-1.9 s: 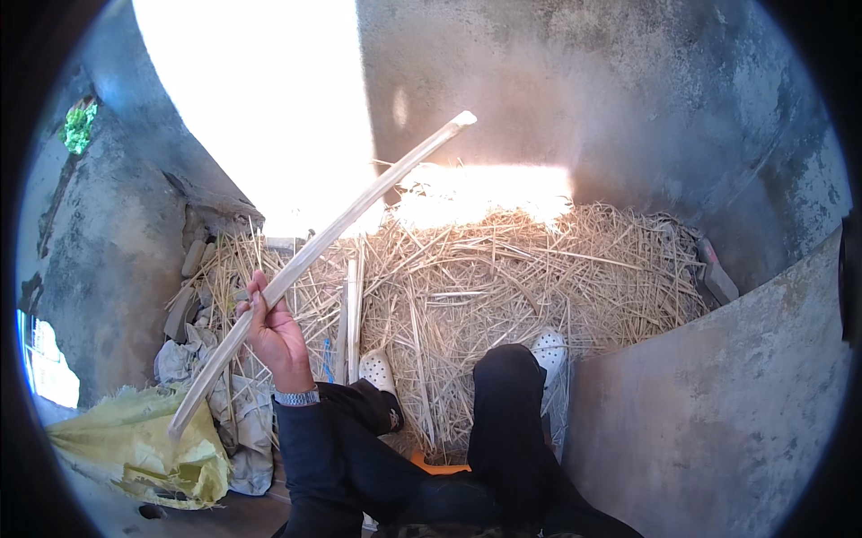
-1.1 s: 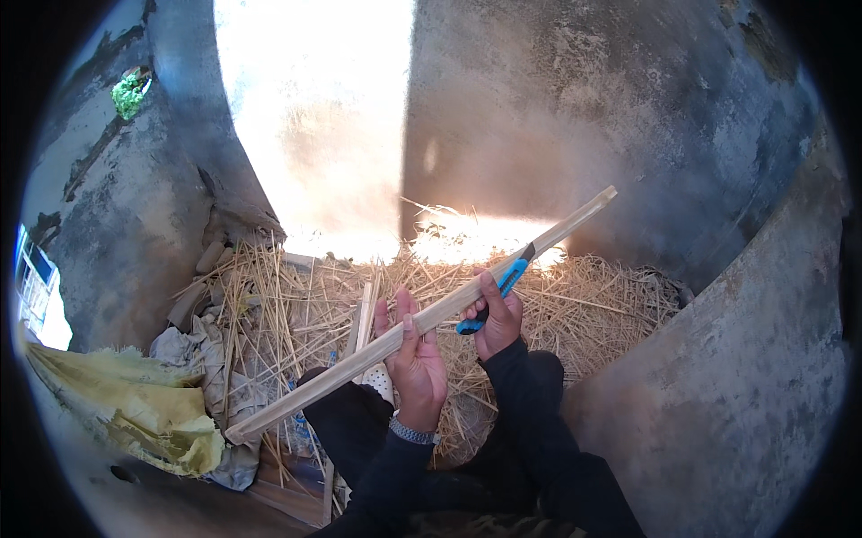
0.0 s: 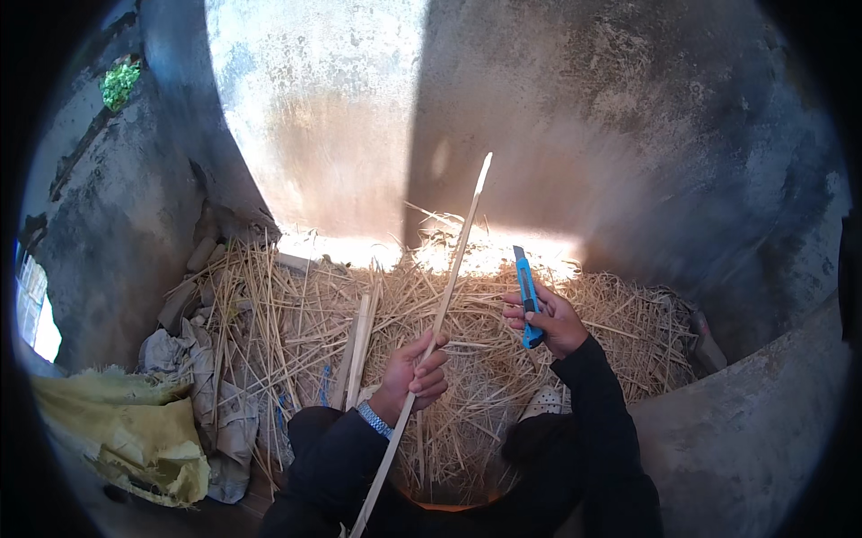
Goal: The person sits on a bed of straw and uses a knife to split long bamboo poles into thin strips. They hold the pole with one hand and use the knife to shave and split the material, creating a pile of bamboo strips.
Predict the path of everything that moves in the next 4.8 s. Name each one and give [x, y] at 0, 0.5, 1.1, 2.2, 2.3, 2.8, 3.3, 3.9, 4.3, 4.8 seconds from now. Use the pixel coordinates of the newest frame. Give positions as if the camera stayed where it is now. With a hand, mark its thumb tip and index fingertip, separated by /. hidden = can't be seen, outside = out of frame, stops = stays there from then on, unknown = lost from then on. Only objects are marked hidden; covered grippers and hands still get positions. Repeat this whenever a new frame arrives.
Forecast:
long pale bamboo strip: [435, 334] [448, 319] [462, 341] [468, 357] [472, 358] [473, 363] [475, 380] [470, 390] [490, 405] [485, 435]
blue utility knife: [528, 297] [542, 307] [494, 363] [496, 375] [511, 351] [503, 368] [526, 343] [533, 328] [573, 286] [613, 283]
left hand: [427, 332]/[437, 343] [451, 352]/[456, 358] [467, 369]/[467, 363] [473, 389]/[473, 380] [478, 396]/[477, 388] [471, 411]/[470, 401] [466, 434]/[467, 424] [455, 473]/[454, 450] [454, 512]/[452, 495] outside/[439, 516]
right hand: [528, 314]/[523, 282] [550, 332]/[541, 299] [473, 376]/[508, 369] [472, 381]/[499, 378] [487, 354]/[515, 358] [481, 375]/[501, 366] [500, 352]/[533, 353] [513, 327]/[544, 328] [554, 282]/[576, 289] [606, 271]/[612, 292]

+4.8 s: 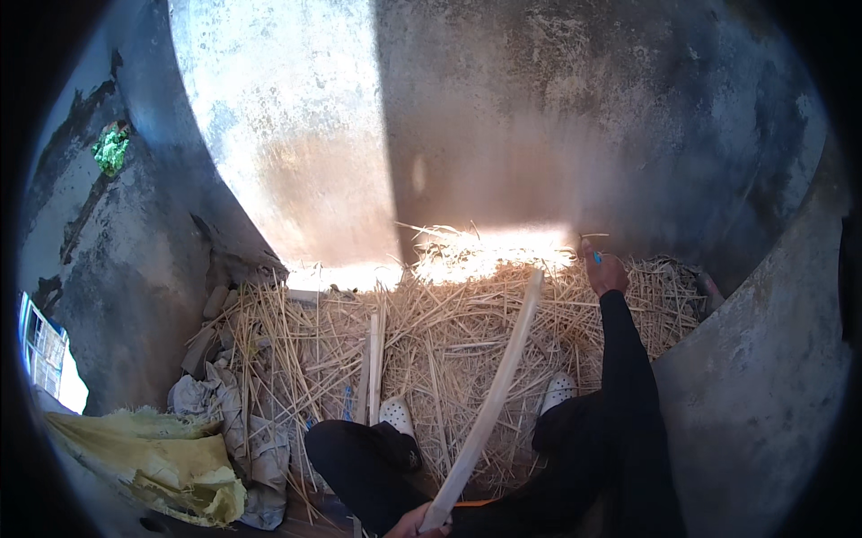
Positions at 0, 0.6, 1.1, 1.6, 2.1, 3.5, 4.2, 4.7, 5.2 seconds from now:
long pale bamboo strip: [488, 417] [438, 372] [450, 374] [453, 381] [484, 395] [460, 393] [501, 419] [452, 386] [454, 396]
blue utility knife: [597, 258] [483, 386] [488, 369] [497, 331] [549, 273] [506, 332] [575, 268] [484, 403] [490, 378]
left hand: [451, 523]/[455, 501] [446, 414]/[448, 408] [456, 424]/[455, 418] [457, 440]/[455, 433] [477, 467]/[474, 457] [475, 430]/[458, 434] [485, 514]/[468, 512] [465, 440]/[455, 440] [468, 439]/[457, 441]
right hand: [585, 248]/[599, 268] [463, 407]/[497, 387] [465, 387]/[505, 371] [474, 349]/[507, 345] [528, 274]/[551, 291] [484, 339]/[517, 343] [559, 264]/[582, 284] [466, 426]/[501, 404] [467, 389]/[500, 382]

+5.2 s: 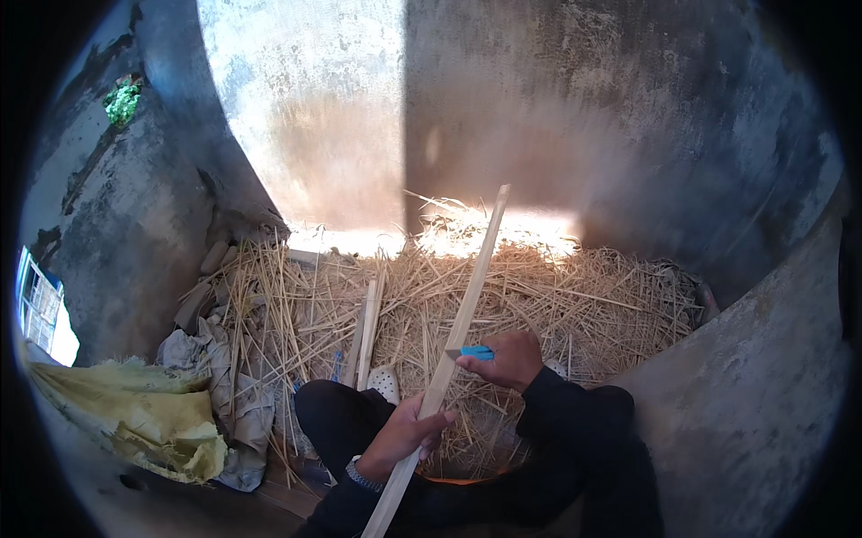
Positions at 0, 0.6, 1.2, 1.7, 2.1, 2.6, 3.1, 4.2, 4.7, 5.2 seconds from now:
long pale bamboo strip: [444, 367] [440, 362] [444, 358] [461, 372] [473, 387] [444, 390] [432, 346] [446, 350] [458, 361] [472, 373]
blue utility knife: [482, 354] [480, 353] [485, 347] [526, 284] [560, 249] [601, 247] hidden [479, 348] [518, 290] [545, 264]
left hand: [455, 413]/[444, 415] [448, 418]/[443, 411] [451, 417]/[443, 411] [454, 461]/[450, 446] [450, 496]/[452, 473] [429, 485]/[423, 478] [435, 395]/[436, 396] [448, 397]/[449, 394] [449, 423]/[450, 416] [447, 456]/[448, 448]
right hand: [458, 362]/[492, 359] [455, 365]/[485, 360] [461, 364]/[503, 348] [505, 288]/[534, 293] [545, 246]/[568, 259] [591, 235]/[600, 259] [516, 357]/[541, 347] [456, 358]/[492, 350] [491, 299]/[521, 307] [520, 272]/[544, 279]

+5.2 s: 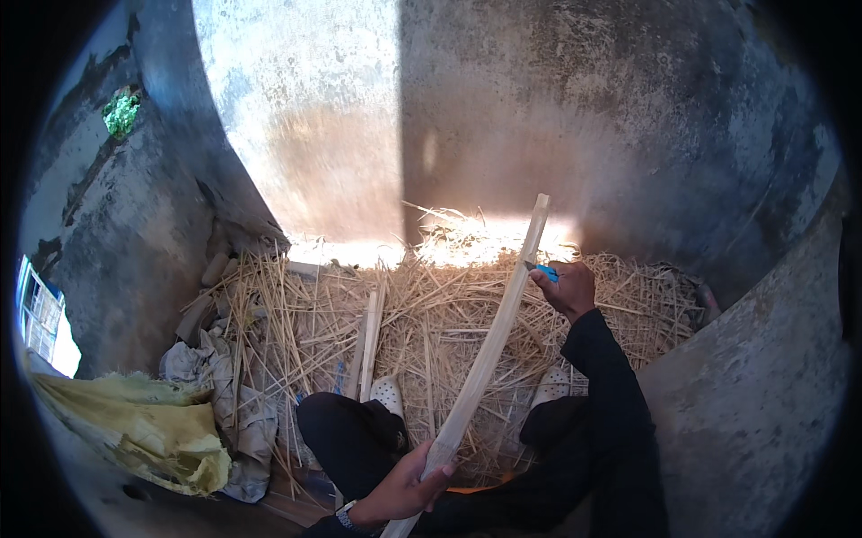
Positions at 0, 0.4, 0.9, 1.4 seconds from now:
long pale bamboo strip: [477, 382] [487, 399] [475, 409] [472, 393]
blue utility knife: [548, 273] [573, 259] [564, 273] [568, 259]
left hand: [454, 464]/[454, 456] [453, 498]/[454, 489] [443, 495]/[447, 485] [423, 513]/[427, 504]
right hand: [523, 281]/[547, 288] [554, 260]/[577, 270] [548, 274]/[571, 277] [561, 247]/[574, 269]

